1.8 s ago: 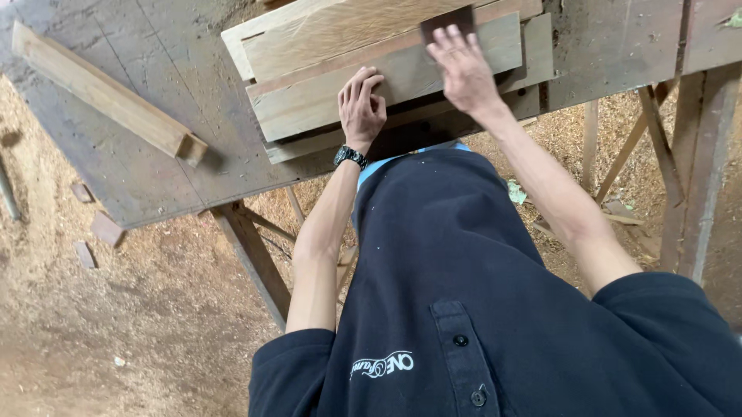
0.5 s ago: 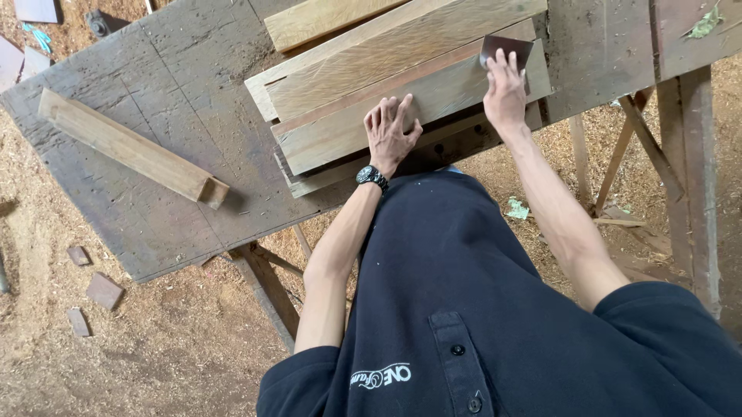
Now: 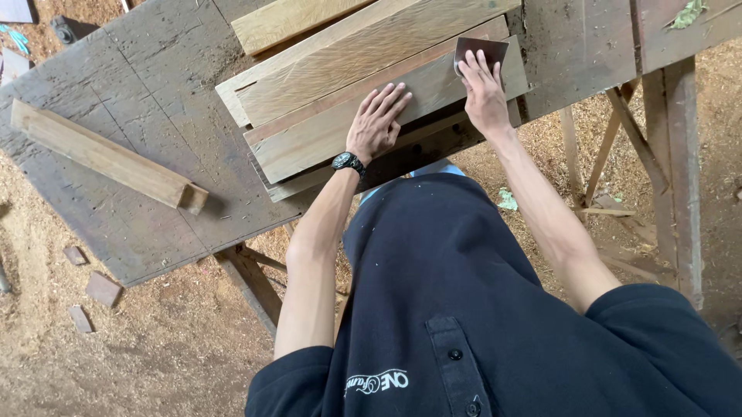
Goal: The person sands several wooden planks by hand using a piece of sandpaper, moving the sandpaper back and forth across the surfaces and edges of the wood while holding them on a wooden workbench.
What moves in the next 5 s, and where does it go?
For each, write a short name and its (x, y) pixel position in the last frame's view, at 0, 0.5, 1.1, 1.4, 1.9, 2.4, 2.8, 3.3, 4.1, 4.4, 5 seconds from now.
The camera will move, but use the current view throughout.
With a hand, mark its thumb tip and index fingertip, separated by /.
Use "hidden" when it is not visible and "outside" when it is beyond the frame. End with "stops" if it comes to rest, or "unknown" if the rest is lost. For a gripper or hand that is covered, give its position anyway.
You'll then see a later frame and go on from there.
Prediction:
dark brown sandpaper square: (481, 57) (487, 56) (490, 47) (490, 53) (492, 60) (494, 57) (491, 45) (493, 44) (499, 61) (501, 71) (502, 79)
right hand: (465, 76)/(460, 63) (472, 70)/(465, 56) (473, 61)/(466, 46) (470, 71)/(464, 55) (480, 73)/(473, 58) (480, 71)/(476, 52) (486, 58)/(483, 39) (487, 57)/(483, 39) (480, 77)/(475, 59) (483, 87)/(478, 69) (483, 98)/(480, 81)

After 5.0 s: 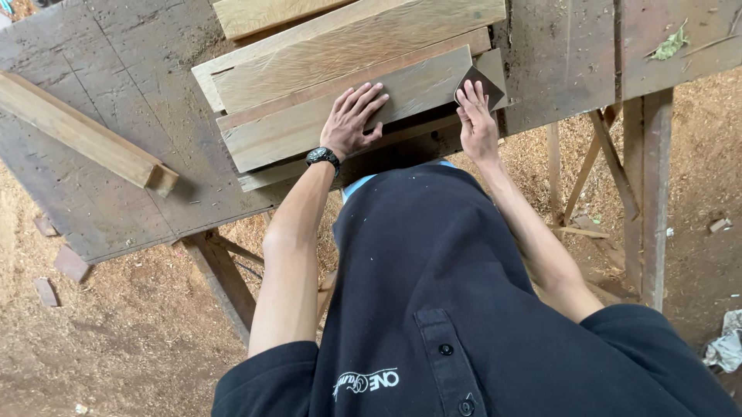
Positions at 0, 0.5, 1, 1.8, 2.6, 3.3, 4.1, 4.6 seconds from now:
dark brown sandpaper square: (480, 88) (482, 85) (483, 88) (475, 67) (476, 87) (477, 72) (477, 30) (469, 47)
right hand: (460, 106)/(458, 88) (467, 97)/(466, 78) (467, 100)/(466, 81) (451, 84)/(449, 67) (457, 92)/(454, 76) (474, 76)/(474, 61) (447, 50)/(445, 31) (448, 61)/(443, 45)

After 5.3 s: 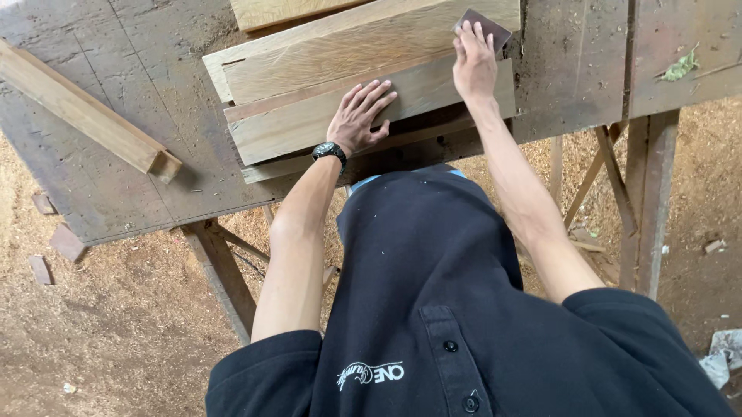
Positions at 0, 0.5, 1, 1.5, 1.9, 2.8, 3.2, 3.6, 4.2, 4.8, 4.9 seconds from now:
dark brown sandpaper square: (483, 34) (479, 30) (446, 48) (435, 50) (440, 53) (421, 50) (418, 51) (426, 46) (399, 55) (407, 52) (449, 35)
right hand: (456, 44)/(454, 32) (452, 46)/(449, 30) (436, 62)/(429, 47) (433, 66)/(422, 55) (435, 71)/(426, 56) (424, 66)/(413, 57) (409, 69)/(404, 56) (416, 68)/(410, 65) (398, 74)/(390, 66) (406, 67)/(401, 65) (430, 54)/(425, 53)

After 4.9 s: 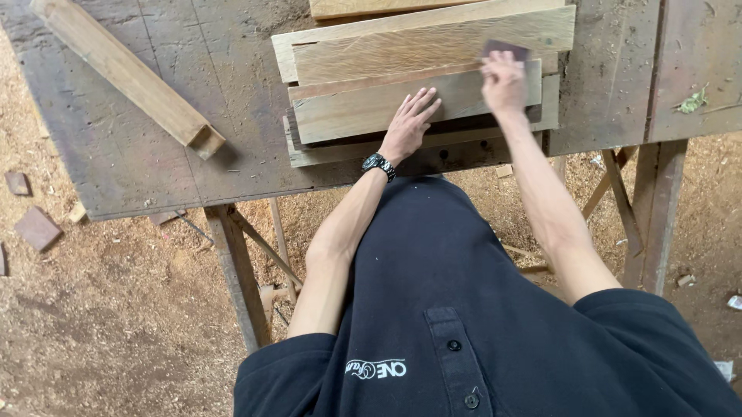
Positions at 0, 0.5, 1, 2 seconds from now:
dark brown sandpaper square: (504, 56) (489, 57) (499, 55) (455, 60)
left hand: (426, 127)/(440, 99) (426, 125)/(439, 100) (429, 124)/(427, 116) (428, 122)/(426, 115)
right hand: (484, 70)/(478, 69) (474, 69)/(472, 61) (482, 68)/(477, 61) (449, 79)/(440, 76)

